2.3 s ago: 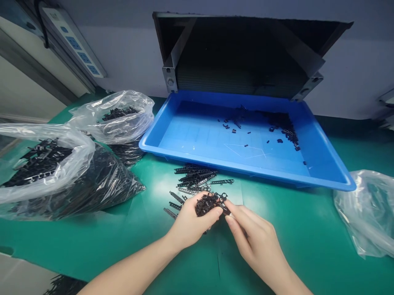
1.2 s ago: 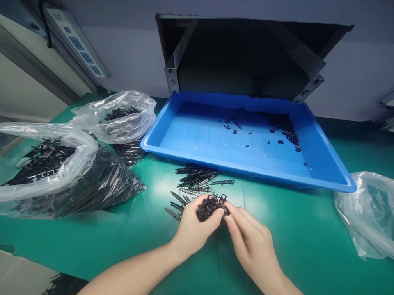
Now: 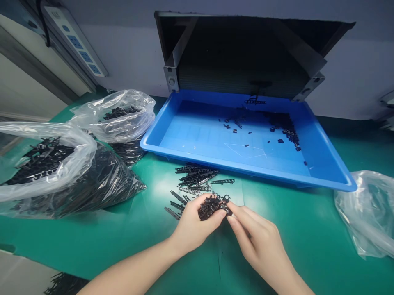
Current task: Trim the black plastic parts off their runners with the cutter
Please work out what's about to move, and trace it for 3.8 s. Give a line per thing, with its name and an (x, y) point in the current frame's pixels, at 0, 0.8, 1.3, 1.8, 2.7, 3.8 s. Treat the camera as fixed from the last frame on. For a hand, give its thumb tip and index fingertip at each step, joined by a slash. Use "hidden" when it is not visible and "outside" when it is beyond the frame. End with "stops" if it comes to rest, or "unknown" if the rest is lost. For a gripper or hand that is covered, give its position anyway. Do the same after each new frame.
white-handled craft knife: (228, 211) (230, 209) (239, 209) (225, 228) (239, 227) (232, 215)
bunch of black plastic strips: (212, 206) (210, 205) (211, 204) (177, 182) (215, 210) (214, 206)
left hand: (223, 209)/(223, 208) (222, 206)/(219, 207) (223, 206)/(220, 206) (190, 172)/(191, 179) (232, 213)/(227, 220) (227, 213)/(225, 210)
right hand: (233, 218)/(223, 205) (234, 215)/(223, 203) (240, 212)/(230, 199) (216, 234)/(230, 240) (223, 225)/(226, 237) (239, 220)/(225, 206)

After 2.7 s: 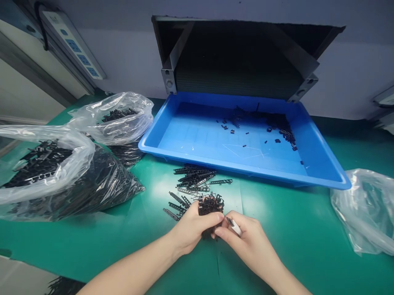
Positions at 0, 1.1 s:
white-handled craft knife: (235, 226) (227, 214)
left hand: (226, 212)/(222, 219) (222, 212)/(220, 210)
right hand: (218, 225)/(222, 236) (234, 219)/(220, 206)

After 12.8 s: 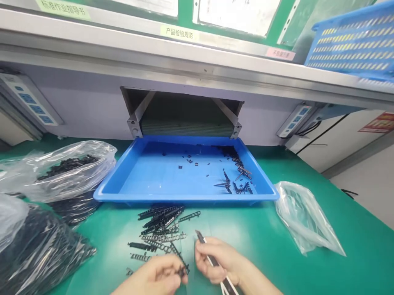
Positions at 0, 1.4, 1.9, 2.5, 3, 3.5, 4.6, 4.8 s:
white-handled craft knife: (215, 266) (194, 268) (193, 269) (194, 260) (198, 276) (218, 273) (192, 265) (192, 264)
small bunch of black plastic strips: hidden (186, 261) (184, 262) (184, 257) (146, 249) (182, 272) (180, 258) (179, 258)
right hand: (196, 242)/(199, 256) (197, 269)/(185, 253) (197, 271)/(184, 257) (198, 264)/(188, 247) (192, 276)/(193, 274) (209, 273)/(202, 275) (197, 269)/(185, 258) (196, 268)/(183, 256)

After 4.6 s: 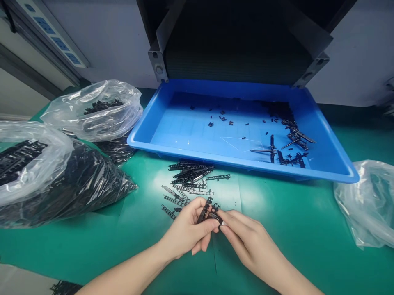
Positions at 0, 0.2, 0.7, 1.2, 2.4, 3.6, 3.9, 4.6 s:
white-handled craft knife: (220, 221) (219, 220) (217, 219) (219, 200) (220, 214) (217, 213) (223, 206) (231, 220)
small bunch of black plastic strips: (208, 212) (206, 211) (205, 209) (179, 193) (199, 206) (201, 207) (185, 197) (201, 217)
left hand: (219, 217)/(212, 222) (217, 217)/(212, 223) (217, 211)/(209, 221) (191, 185)/(184, 196) (213, 209)/(209, 206) (214, 208)/(209, 211) (200, 192)/(196, 197) (198, 218)/(202, 217)
right hand: (225, 226)/(212, 213) (224, 225)/(211, 211) (222, 223)/(209, 207) (215, 199)/(212, 192) (222, 217)/(210, 206) (220, 218)/(208, 205) (226, 213)/(217, 198) (217, 217)/(213, 214)

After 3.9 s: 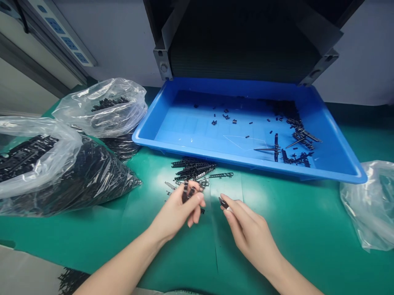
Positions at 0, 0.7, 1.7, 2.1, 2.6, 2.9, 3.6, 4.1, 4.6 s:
white-handled craft knife: (225, 205) (233, 220) (222, 216) (220, 214) (220, 213) (234, 216) (242, 214) (231, 207) (222, 216)
small bunch of black plastic strips: (188, 195) (204, 216) (203, 207) (204, 207) (205, 208) (182, 185) (207, 211) (199, 204) (203, 206)
left hand: (203, 191)/(198, 196) (200, 216)/(205, 215) (218, 211)/(214, 208) (217, 210)/(214, 209) (217, 208)/(214, 209) (190, 185)/(189, 182) (200, 202)/(206, 203) (216, 214)/(213, 206) (216, 213)/(211, 209)
right hand: (228, 212)/(219, 197) (219, 216)/(216, 213) (224, 218)/(211, 204) (223, 219)/(212, 204) (224, 218)/(213, 203) (226, 215)/(220, 201) (224, 203)/(220, 201) (231, 209)/(218, 198) (225, 221)/(212, 204)

